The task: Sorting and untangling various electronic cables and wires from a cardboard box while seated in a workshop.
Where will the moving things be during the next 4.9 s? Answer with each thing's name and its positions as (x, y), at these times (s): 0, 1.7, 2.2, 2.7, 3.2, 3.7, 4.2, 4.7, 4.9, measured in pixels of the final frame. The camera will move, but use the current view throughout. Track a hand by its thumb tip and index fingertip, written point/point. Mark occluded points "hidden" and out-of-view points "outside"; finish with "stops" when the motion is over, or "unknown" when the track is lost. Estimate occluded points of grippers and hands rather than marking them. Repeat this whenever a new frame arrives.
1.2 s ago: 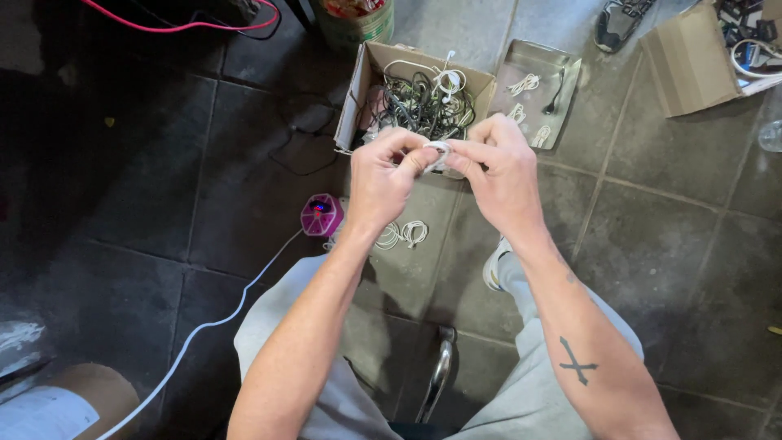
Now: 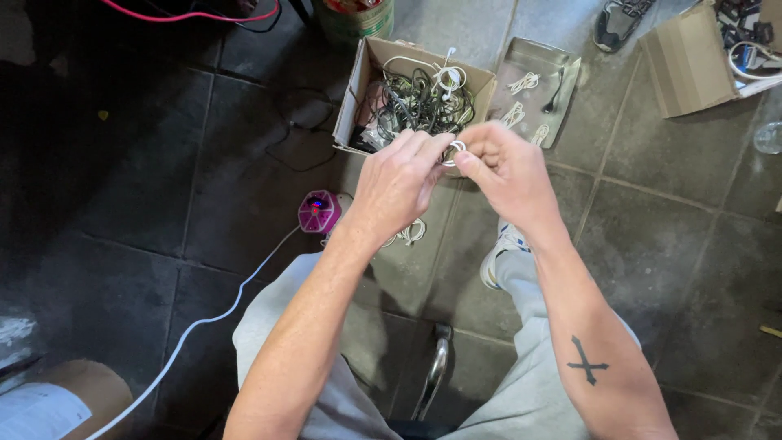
white coiled USB cable: (452, 153) (432, 111) (436, 112) (433, 116) (437, 124) (441, 131) (442, 152) (483, 184) (475, 162)
single tan rubber band: hidden hidden hidden hidden hidden (317, 82) (412, 146) (469, 184) (473, 172)
bunch of tan rubber bands: hidden hidden hidden outside (40, 129) (5, 155) hidden hidden hidden
left hand: (446, 168)/(451, 142) (438, 116)/(428, 120) (449, 114)/(434, 91) (439, 126)/(431, 106) (429, 151)/(411, 166) (448, 144)/(444, 126) (451, 170)/(445, 142) (479, 193)/(479, 181) (470, 174)/(469, 158)

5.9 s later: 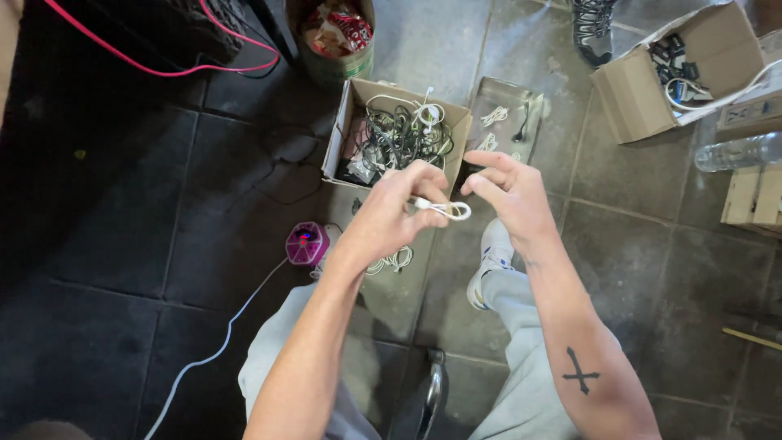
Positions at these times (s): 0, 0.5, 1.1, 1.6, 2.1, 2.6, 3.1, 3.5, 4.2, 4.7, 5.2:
white coiled USB cable: (445, 209) (449, 195) (457, 192) (434, 174) (442, 174) (455, 176) (464, 200) (425, 155) (453, 189) (457, 198) (449, 197)
single tan rubber band: (445, 209) (453, 195) (463, 183) (448, 189) (465, 196) (453, 182) (441, 168) (431, 156) hidden hidden (448, 192)
left hand: (452, 223)/(445, 197) (458, 209)/(454, 189) (466, 184)/(463, 179) (439, 172)/(430, 162) (450, 175)/(441, 166) (440, 176)/(459, 181) (450, 182)/(463, 197) (430, 162)/(426, 145) (456, 198)/(457, 188) (450, 185)/(459, 178) (437, 174)/(441, 172)
right hand: (471, 184)/(462, 159) (461, 195)/(459, 182) (464, 182)/(466, 184) (470, 204)/(460, 220) (460, 205)/(443, 185) (469, 187)/(449, 164) (463, 184)/(456, 183) (488, 180)/(479, 155) (468, 185)/(465, 176) (456, 189)/(459, 175) (450, 199)/(451, 193)

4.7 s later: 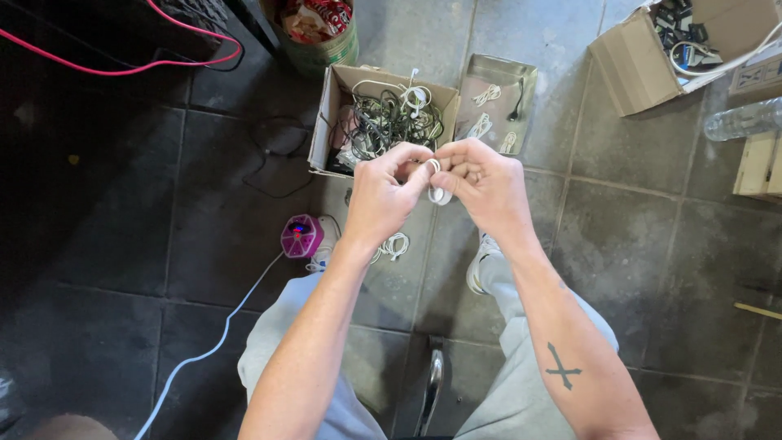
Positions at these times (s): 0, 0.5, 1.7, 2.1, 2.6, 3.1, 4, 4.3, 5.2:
white coiled USB cable: (436, 182) (426, 182) (468, 193) (475, 180) (478, 81) stops
single tan rubber band: hidden (426, 177) (450, 188) hidden hidden hidden hidden hidden hidden
bundled black cable: (355, 207) (355, 207) (355, 207) (355, 207) (355, 207) (355, 207) (357, 212) (405, 232) (410, 212)
left hand: (428, 168)/(437, 161) (413, 158)/(417, 156) (443, 179)/(438, 186) (462, 188)/(459, 190) (467, 129)/(463, 126) (418, 275)/(420, 279) (360, 223)/(342, 222) (405, 244)/(395, 238) (401, 230)/(407, 217)
right hand: (435, 173)/(438, 157) (428, 183)/(429, 177) (466, 201)/(472, 167) (439, 260)/(440, 260) (490, 245)/(488, 250) (486, 249)/(485, 247) (438, 254)/(443, 255) (457, 256)/(465, 261) (429, 318)/(426, 315)

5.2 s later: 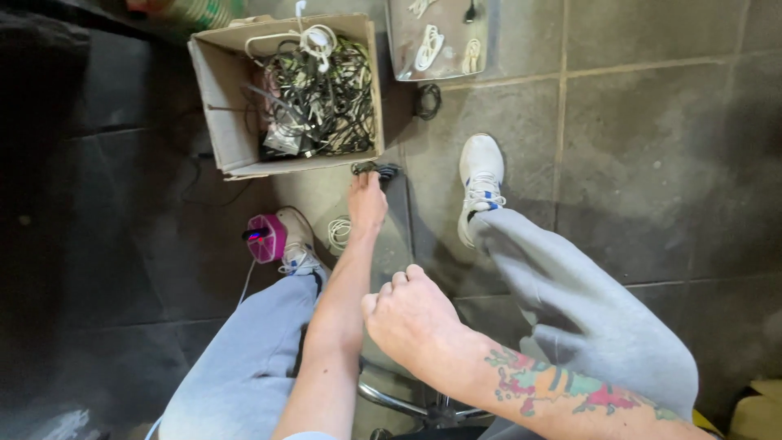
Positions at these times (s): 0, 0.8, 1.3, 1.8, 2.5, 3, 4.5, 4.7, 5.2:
thick dark gray HDMI cable: (271, 100) (269, 106) (294, 103) (198, 87) (67, 228) (234, 110) (123, 202) (101, 212) (215, 271)
left hand: (373, 193)/(376, 177) (291, 133)/(288, 126) (347, 124)/(336, 130) (240, 114)/(256, 137) (164, 252)/(238, 255) (205, 207)/(217, 194) (141, 195)/(181, 233) (85, 197)/(146, 236) (249, 259)/(244, 300)
right hand: (392, 318)/(389, 314) (372, 304)/(371, 309) (368, 296)/(363, 296) (353, 247)/(354, 248) (316, 229)/(293, 170) (274, 140)/(283, 166) (322, 136)/(306, 130) (317, 174)/(286, 171) (305, 183)/(271, 83)

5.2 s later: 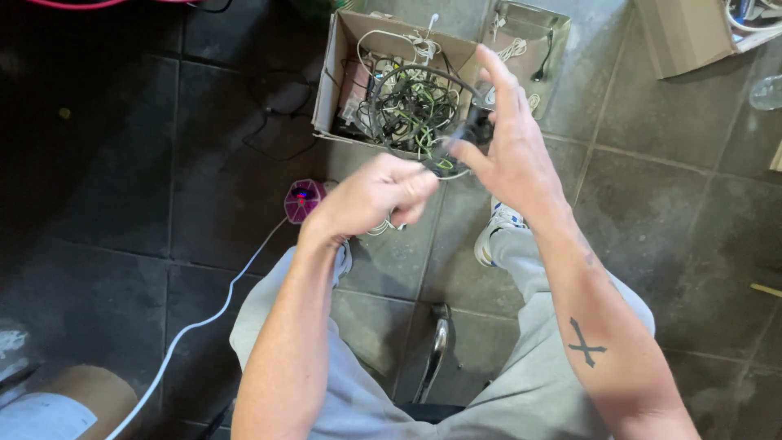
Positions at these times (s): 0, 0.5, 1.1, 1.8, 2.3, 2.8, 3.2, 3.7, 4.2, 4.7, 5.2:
thick dark gray HDMI cable: (442, 165) (312, 98) (425, 178) (426, 178) (430, 149) (269, 95) (249, 106) (321, 130) (356, 142) (285, 132) (306, 132)
left hand: (434, 174)/(401, 210) (246, 93)/(292, 108) (440, 189)/(413, 175) (447, 189)/(457, 146) (417, 217)/(425, 206) (197, 86)/(245, 62) (179, 92)/(207, 64) (271, 97)/(303, 79) (309, 106)/(341, 94) (217, 105)/(252, 87) (235, 107)/(279, 93)
right hand: (448, 144)/(477, 62) (445, 173)/(440, 176) (426, 203)/(428, 182) (432, 162)/(425, 137) (492, 94)/(478, 102) (453, 187)/(445, 188) (407, 246)/(424, 249) (368, 215)/(358, 200) (405, 203)/(393, 214) (380, 196)/(379, 207) (362, 194)/(361, 197)

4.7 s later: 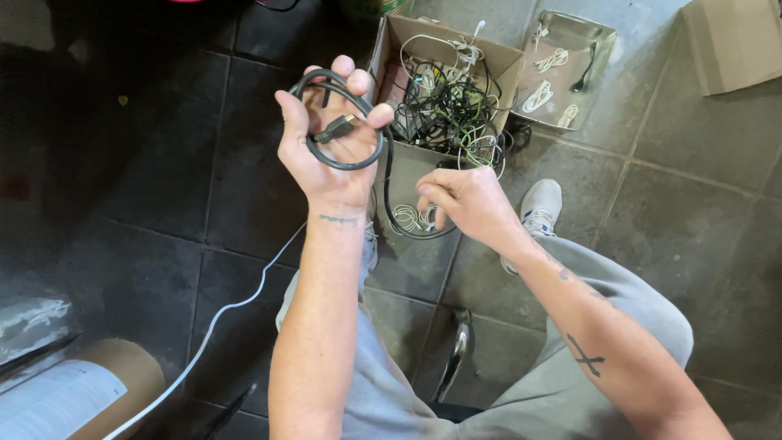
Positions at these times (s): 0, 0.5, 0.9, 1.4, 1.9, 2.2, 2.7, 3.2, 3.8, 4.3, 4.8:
thick dark gray HDMI cable: (341, 121) (361, 122) (311, 121) (323, 120) (336, 125) (395, 142) (428, 138) (409, 144) (445, 154) (341, 115) (448, 187)
left hand: (285, 92)/(319, 76) (301, 94)/(344, 83) (249, 96)/(288, 82) (262, 95)/(299, 87) (278, 101)/(318, 93) (399, 105)/(413, 119) (435, 112)/(436, 113) (383, 106)/(418, 92) (490, 148)/(492, 115) (377, 95)/(372, 113) (459, 225)/(432, 217)
right hand: (422, 189)/(420, 200) (404, 187)/(402, 189) (420, 182)/(406, 187) (440, 158)/(433, 166) (476, 111)/(473, 123) (440, 3)/(441, 21) outside (464, 173)/(443, 151) (472, 151)/(462, 171) (426, 215)/(446, 221) (457, 187)/(464, 167)

